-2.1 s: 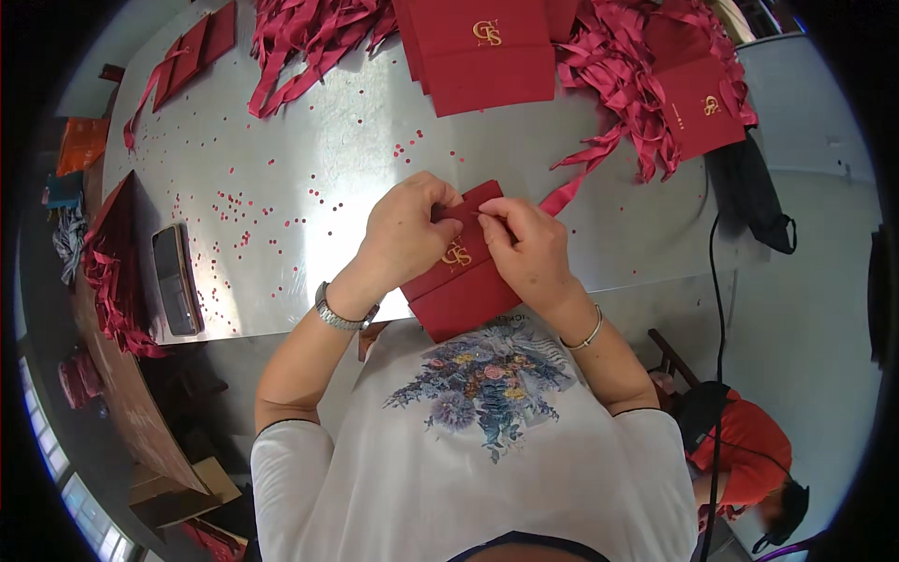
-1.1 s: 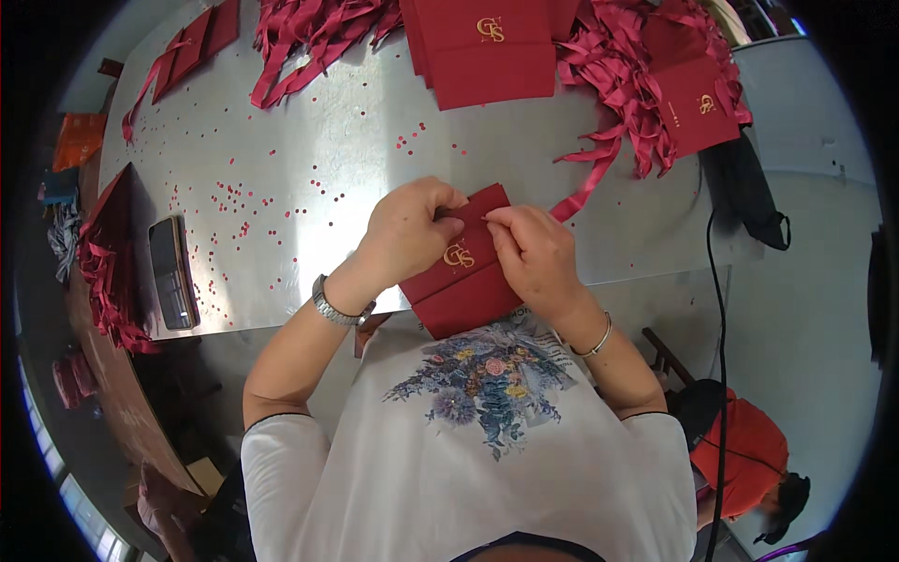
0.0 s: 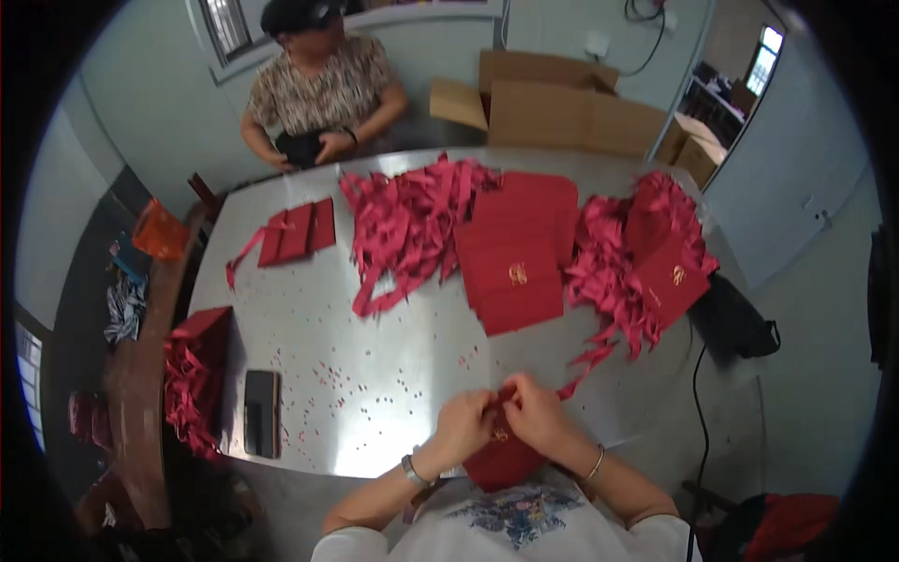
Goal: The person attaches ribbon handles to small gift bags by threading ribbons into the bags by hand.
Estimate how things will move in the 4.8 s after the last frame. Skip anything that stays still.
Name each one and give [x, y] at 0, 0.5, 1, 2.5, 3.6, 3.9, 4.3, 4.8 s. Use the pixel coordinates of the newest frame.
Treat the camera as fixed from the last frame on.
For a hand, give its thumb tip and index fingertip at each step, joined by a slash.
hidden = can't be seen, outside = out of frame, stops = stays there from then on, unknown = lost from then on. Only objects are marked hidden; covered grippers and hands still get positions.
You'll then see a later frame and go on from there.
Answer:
red gift bag with gold logo: [503, 441] [501, 441] [496, 440] [504, 441] [512, 411] [516, 425] stops
pink satin ribbon: [569, 389] [568, 386] [570, 391] [537, 397] [536, 387] [525, 383] [527, 386] [530, 388]
left hand: [492, 412]/[495, 402] [497, 405]/[497, 396] [498, 406]/[506, 398] [466, 428]/[461, 424] [462, 404]/[460, 404] [470, 412]/[469, 408] stops
right hand: [507, 399]/[509, 384] [503, 398]/[506, 390] [505, 410]/[509, 400] [522, 415]/[527, 396] [558, 440]/[554, 431] [501, 415]/[499, 407] [491, 418]/[502, 421] [485, 421]/[496, 424]

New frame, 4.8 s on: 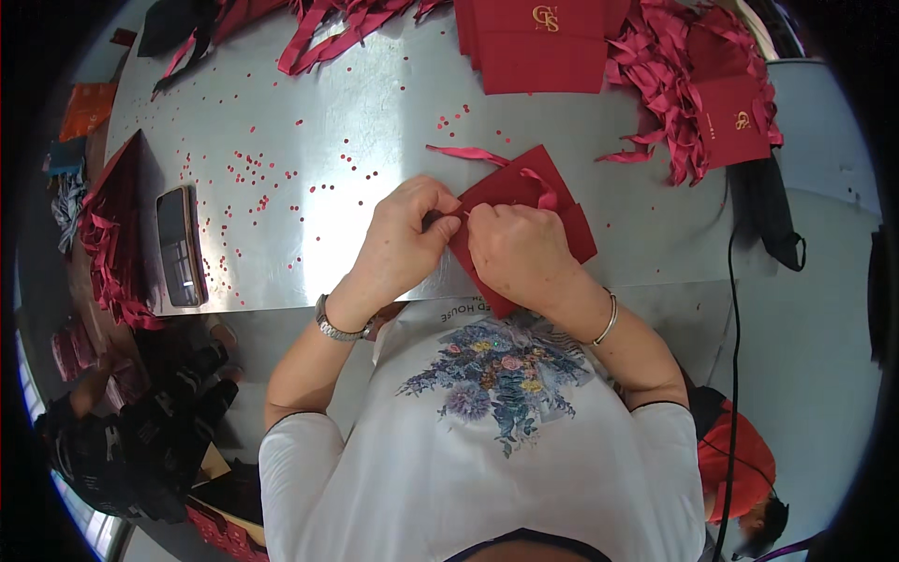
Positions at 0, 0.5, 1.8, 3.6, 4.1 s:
red gift bag with gold logo: [520, 230] [521, 223] [517, 237] [533, 222] [521, 208]
pink satin ribbon: [542, 190] [525, 168] [539, 182] [512, 233] [478, 181]
left hand: [451, 221]/[447, 213] [451, 225]/[449, 211] [451, 222]/[452, 213] [451, 219]/[460, 207] [343, 137]/[349, 119]
right hand: [473, 227]/[488, 232] [471, 221]/[479, 223] [484, 221]/[496, 226] [531, 263]/[555, 221] [525, 257]/[576, 183]

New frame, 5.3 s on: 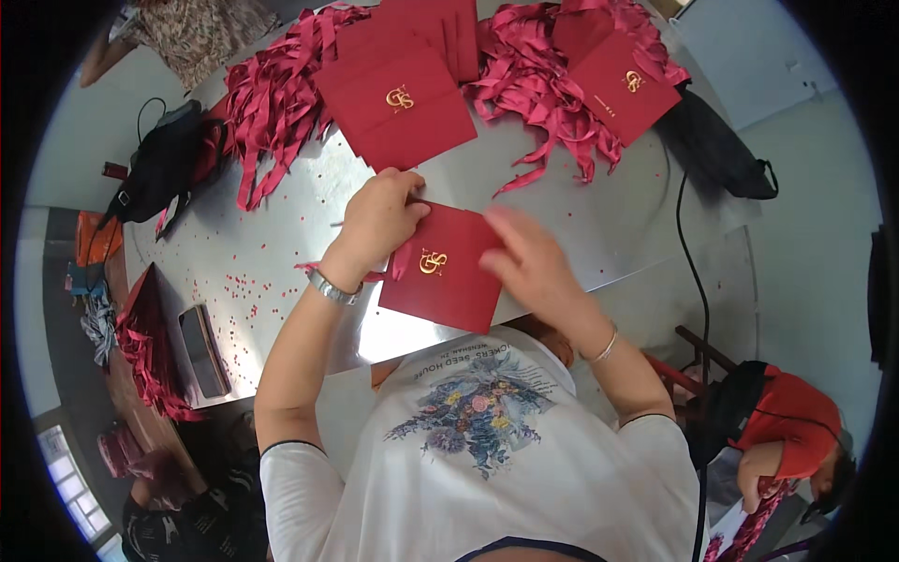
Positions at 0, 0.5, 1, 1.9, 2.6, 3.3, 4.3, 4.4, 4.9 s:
red gift bag with gold logo: [442, 267] [450, 273] [459, 317] [469, 202] [444, 280] [444, 287] [439, 278] [444, 287] [433, 210]
pink satin ribbon: [399, 261] [401, 266] [407, 328] [353, 164] [433, 179] [427, 183] [425, 177] [431, 185] [410, 209]
pink satin ribbon: hidden [542, 166] [544, 199] [549, 237] [512, 192] [506, 190] [499, 184] [506, 193] [506, 193]
left hand: [420, 203]/[415, 187] [421, 218]/[413, 210] [435, 281]/[438, 255] [389, 239]/[415, 226] [424, 249]/[416, 225] [432, 248]/[426, 229] unknown
right hand: [484, 260]/[491, 212] [508, 209]/[508, 205] [509, 267]/[514, 261] [558, 254]/[556, 250] [460, 238]/[459, 229] [447, 234]/[446, 230] [443, 227]/[443, 224] [445, 229]/[445, 225] [440, 222]/[441, 217]

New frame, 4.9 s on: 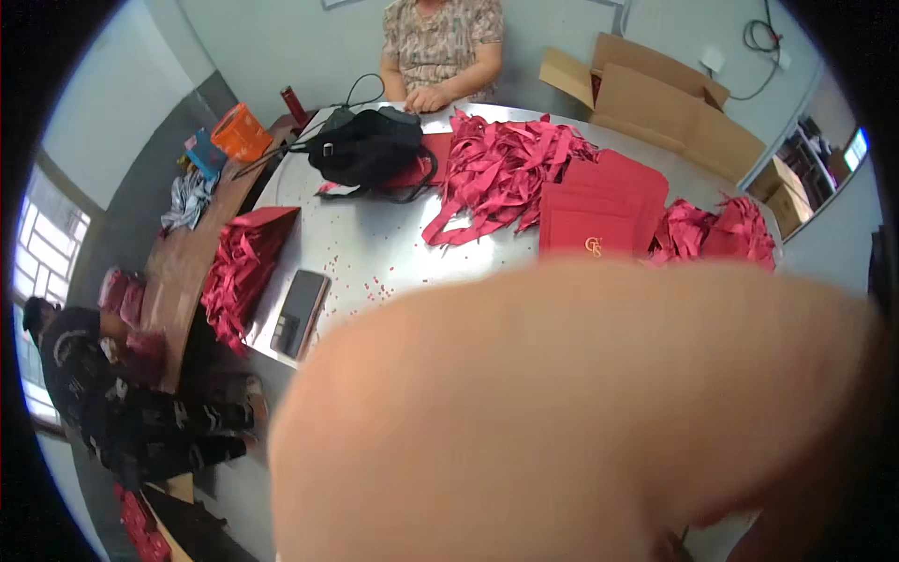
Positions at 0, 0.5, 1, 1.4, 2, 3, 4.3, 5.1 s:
red gift bag with gold logo: [565, 346] [537, 391] [543, 410] [539, 414] [540, 422] stops
pink satin ribbon: [549, 336] [525, 345] [570, 329] [567, 333] [565, 343] [557, 324] [559, 343] [562, 346]
pink satin ribbon: [621, 360] [622, 360] [622, 359] [625, 368] [621, 377] [625, 360] [576, 396] [559, 410]
left hand: [623, 235]/[659, 191] [587, 360]/[629, 312] [545, 370]/[546, 356] [540, 379]/[545, 370] [543, 390]/[548, 381] [558, 375]/[559, 373] [503, 408]/[504, 392] [502, 416]/[504, 402]
right hand: [564, 358]/[568, 354] [567, 365]/[571, 360] [567, 366]/[571, 361] [566, 386]/[570, 381] [559, 392]/[564, 391] [567, 384]/[574, 372] [588, 421]/[595, 390] [545, 445]/[546, 427]

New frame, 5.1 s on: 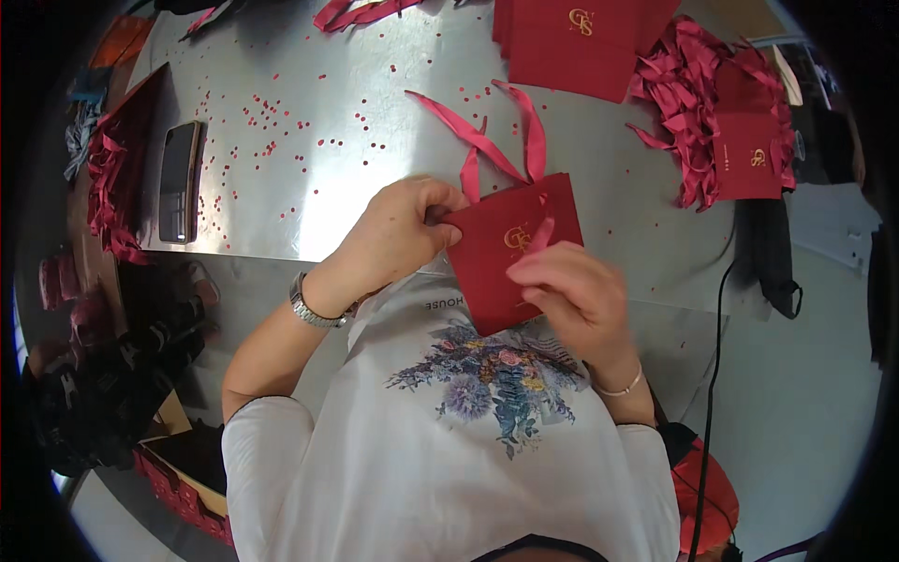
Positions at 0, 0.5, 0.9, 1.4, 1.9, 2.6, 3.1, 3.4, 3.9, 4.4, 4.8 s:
pink satin ribbon: [534, 140] [536, 140] [531, 137] [531, 137] [528, 137] [536, 139] [530, 136] [531, 134] [529, 133] [544, 141] [528, 120]
pink satin ribbon: [539, 236] [545, 210] [542, 210] [539, 207] [539, 207] [545, 210] [536, 205] [540, 210] [538, 205] [546, 208] [463, 110]
right hand: [520, 290]/[521, 262] [478, 240]/[487, 231] [471, 233]/[479, 233] [480, 234]/[490, 226] [471, 231]/[479, 233] [487, 240]/[490, 234] [477, 230]/[483, 225] [476, 230]/[483, 235] [477, 225]/[481, 222] [488, 229]/[495, 224] [480, 213]/[485, 194]

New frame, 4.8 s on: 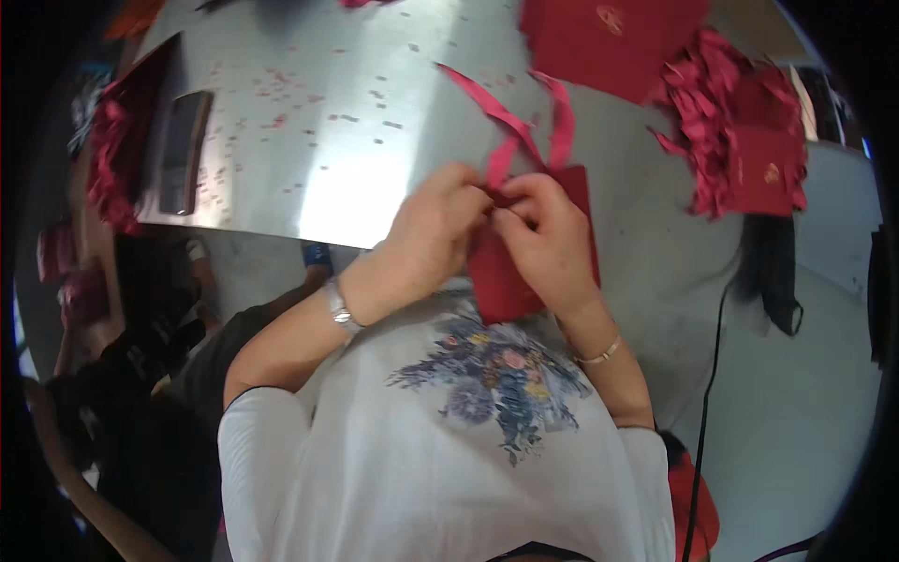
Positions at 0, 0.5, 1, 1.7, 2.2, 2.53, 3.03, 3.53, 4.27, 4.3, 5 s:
red gift bag with gold logo: [525, 250] [541, 262] [548, 250] [546, 244] [556, 257] [534, 214] [547, 215] [539, 206] [544, 202] [543, 201] [533, 222]
pink satin ribbon: [562, 126] [579, 127] [575, 127] [549, 120] [541, 128] [484, 100] [483, 108] [460, 105] [460, 105] [460, 105] [463, 118]
pink satin ribbon: [499, 110] [503, 111] [506, 112] [464, 149] [441, 170] [539, 203] [533, 227] [489, 189] [490, 180] [490, 180] [508, 216]
left hand: [484, 229]/[490, 217] [511, 220]/[508, 209] [513, 214]/[508, 208] [487, 221]/[485, 217] [497, 234]/[499, 222] [450, 218]/[459, 210] [467, 222]/[472, 217] [395, 169]/[399, 163] [404, 178]/[404, 170] [404, 178]/[403, 171] [416, 179]/[414, 174]
right hand: [506, 215]/[512, 196] [529, 211]/[525, 194] [520, 207]/[515, 191] [500, 232]/[501, 220] [520, 253]/[519, 229] [552, 244]/[559, 230] [529, 263]/[523, 252] [522, 259]/[539, 227] [497, 221]/[479, 197] [497, 220]/[481, 197] [515, 205]/[519, 212]

